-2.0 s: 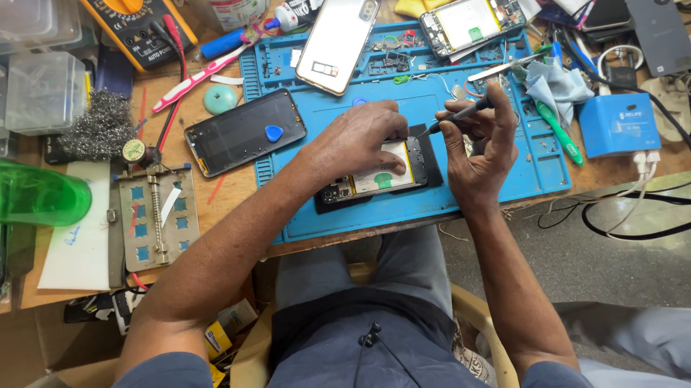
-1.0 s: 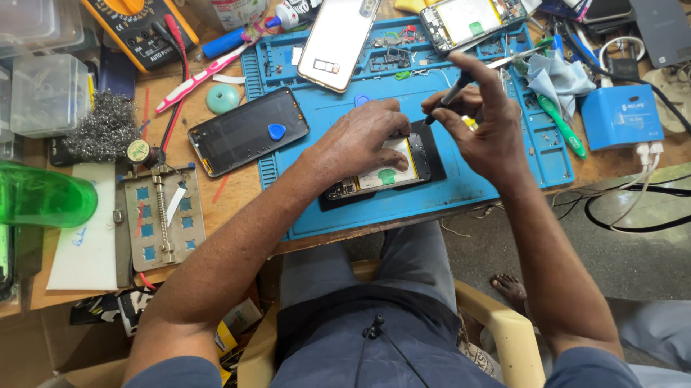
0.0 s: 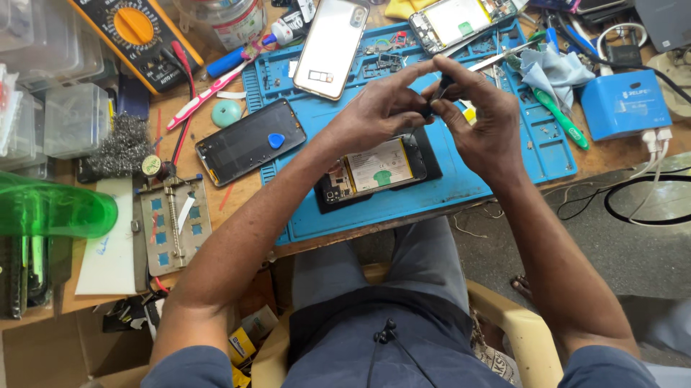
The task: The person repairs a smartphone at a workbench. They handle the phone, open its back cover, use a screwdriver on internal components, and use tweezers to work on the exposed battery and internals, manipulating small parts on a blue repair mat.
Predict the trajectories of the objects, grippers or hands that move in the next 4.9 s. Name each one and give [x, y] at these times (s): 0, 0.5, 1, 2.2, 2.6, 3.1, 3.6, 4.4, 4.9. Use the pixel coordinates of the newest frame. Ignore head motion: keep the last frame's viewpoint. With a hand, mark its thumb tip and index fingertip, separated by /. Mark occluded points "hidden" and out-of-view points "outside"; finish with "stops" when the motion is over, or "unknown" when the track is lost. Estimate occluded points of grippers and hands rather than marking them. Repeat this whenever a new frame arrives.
black precision screwdriver: [438, 93] [426, 92] [433, 94] [488, 113] [473, 126] [457, 126] [447, 124] [431, 113] [435, 111]
left hand: [431, 126]/[439, 60] [434, 124]/[440, 65] [422, 126]/[433, 59] [313, 123]/[300, 118] [266, 142]/[272, 127] [400, 192]/[396, 132] [397, 189]/[395, 131] [407, 176]/[414, 128] [432, 134]/[421, 108]
right hand: [429, 107]/[437, 60] [409, 114]/[429, 65] [420, 110]/[430, 61] [466, 137]/[526, 98] [465, 142]/[491, 115] [445, 132]/[489, 103] [435, 129]/[471, 99] [411, 132]/[429, 81] [430, 128]/[430, 76]

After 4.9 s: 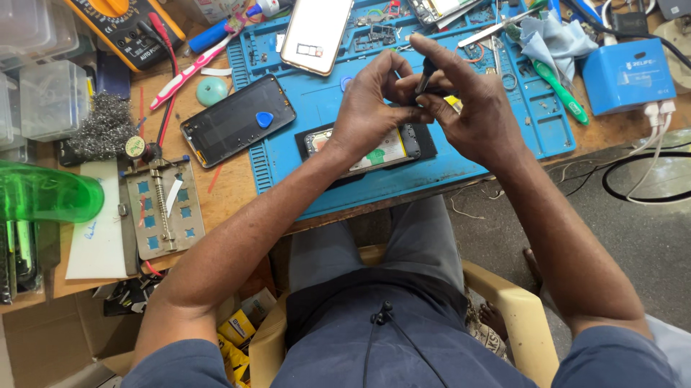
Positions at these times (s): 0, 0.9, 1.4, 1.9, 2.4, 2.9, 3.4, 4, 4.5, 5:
opened smartphone with exposed battery: [365, 150] [365, 150] [365, 150] [365, 150] [365, 150] [365, 150] [365, 150] [368, 146] [358, 147] [348, 141]
black precision screwdriver: [424, 82] [427, 68] [418, 69] [411, 77] [422, 79] [483, 73] [513, 94] [507, 97] [498, 104] [498, 104]
left hand: [423, 109]/[412, 81] [416, 105]/[422, 35] [414, 106]/[423, 39] [416, 115]/[424, 53] [393, 91]/[400, 67] [373, 106]/[366, 102] [292, 137]/[284, 109] [380, 176]/[381, 112] [378, 137]/[384, 109] [362, 118]/[367, 96]
right hand: [420, 101]/[419, 42] [412, 93]/[424, 34] [411, 90]/[421, 38] [410, 94]/[424, 52] [412, 102]/[444, 35] [460, 94]/[515, 58] [501, 104]/[528, 56] [499, 104]/[506, 81] [441, 126]/[444, 96] [477, 80]/[484, 48]

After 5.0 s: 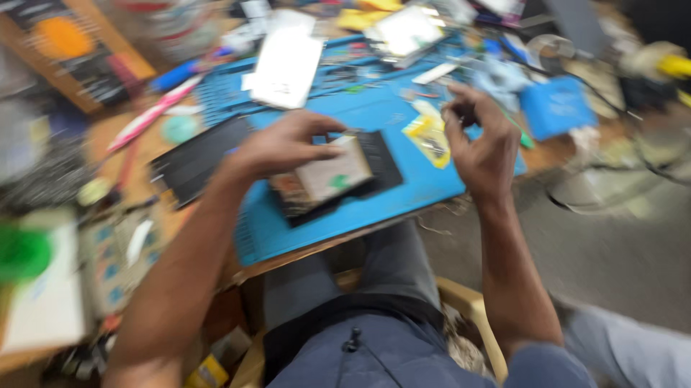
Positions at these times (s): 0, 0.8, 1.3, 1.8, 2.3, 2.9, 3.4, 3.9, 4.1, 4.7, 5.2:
opened smartphone with exposed battery: [329, 176] [317, 168] [316, 166] [317, 167] [319, 167] [322, 174] [322, 174] [322, 174] [322, 174] [322, 174] [329, 173]
metal tweezers: [441, 71] [441, 71] [442, 54] [435, 122] [425, 128] [422, 131] [438, 149] [568, 241] [590, 207] [599, 209] [435, 127]
left hand: [342, 153]/[345, 132] [341, 179]/[339, 134] [337, 178]/[335, 133] [343, 176]/[335, 136] [344, 177]/[339, 139] [369, 150]/[365, 144] [373, 153]/[370, 145] [352, 120]/[354, 118] [390, 145]/[384, 146] [407, 196]/[393, 198] [349, 197]/[346, 145]
right hand: [446, 118]/[450, 91] [487, 80]/[482, 68] [450, 56]/[443, 50] [418, 131]/[432, 117] [406, 131]/[426, 120] [411, 135]/[428, 122] [430, 150]/[453, 143] [550, 216]/[586, 213] [597, 211]/[632, 210] [578, 210]/[601, 212] [417, 132]/[436, 116]

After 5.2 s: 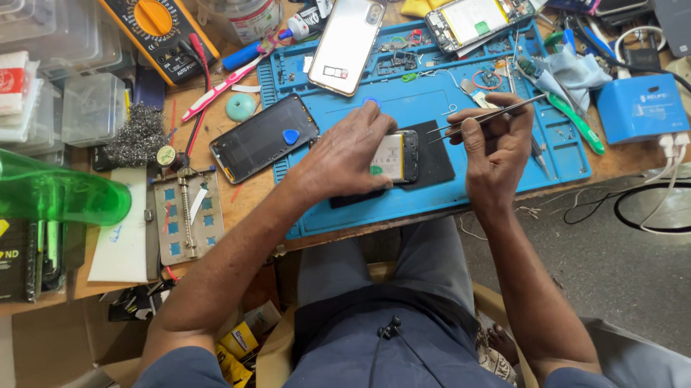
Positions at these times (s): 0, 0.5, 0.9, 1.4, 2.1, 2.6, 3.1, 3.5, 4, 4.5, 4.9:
opened smartphone with exposed battery: [369, 158] [363, 155] [365, 157] [366, 157] [357, 161] [397, 166] [393, 167] [391, 169] stops
metal tweezers: [488, 116] [459, 112] [440, 125] [453, 83] [481, 161] [461, 158] [457, 149] [445, 159] [428, 167] stops
left hand: [387, 184]/[390, 131] [383, 180]/[387, 126] [383, 179]/[387, 127] [385, 182]/[391, 129] [382, 150]/[384, 119] [402, 143]/[409, 109] [401, 143]/[407, 110] [395, 143]/[404, 112] [392, 139]/[403, 109] [390, 132]/[400, 107] [381, 123]/[400, 109]
right hand: [467, 121]/[490, 105] [437, 120]/[456, 104] [434, 125]/[451, 112] [438, 93]/[446, 79] [452, 155]/[465, 146] [439, 147]/[437, 135] [434, 139]/[431, 129] [424, 147]/[419, 132] [417, 158]/[409, 139] [417, 160]/[404, 142] [417, 164]/[401, 146]

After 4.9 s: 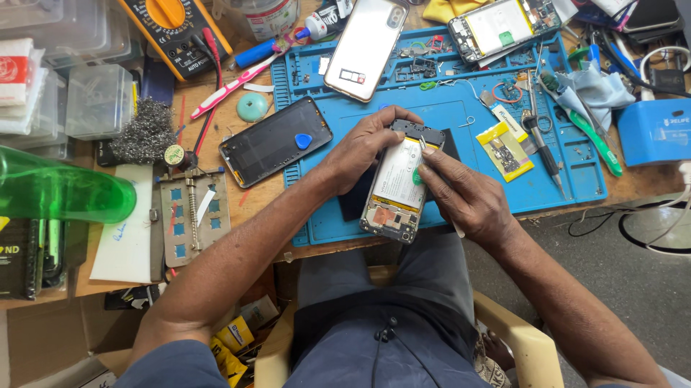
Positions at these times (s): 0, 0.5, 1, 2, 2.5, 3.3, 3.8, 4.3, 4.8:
opened smartphone with exposed battery: [402, 181] [401, 184] [401, 182] [391, 183] [387, 183] [382, 176] [405, 175] stops
metal tweezers: [442, 188] [448, 190] [487, 189] [495, 176] [495, 176] [473, 190] [494, 179] [461, 165] [473, 161]
right hand: [433, 184]/[420, 166] [436, 181]/[431, 167] [461, 168]/[459, 160] [463, 170]/[457, 158] [466, 172]/[457, 159] [451, 179]/[452, 168] [469, 164]/[469, 150] [439, 155]/[434, 143] [446, 150]/[440, 140]

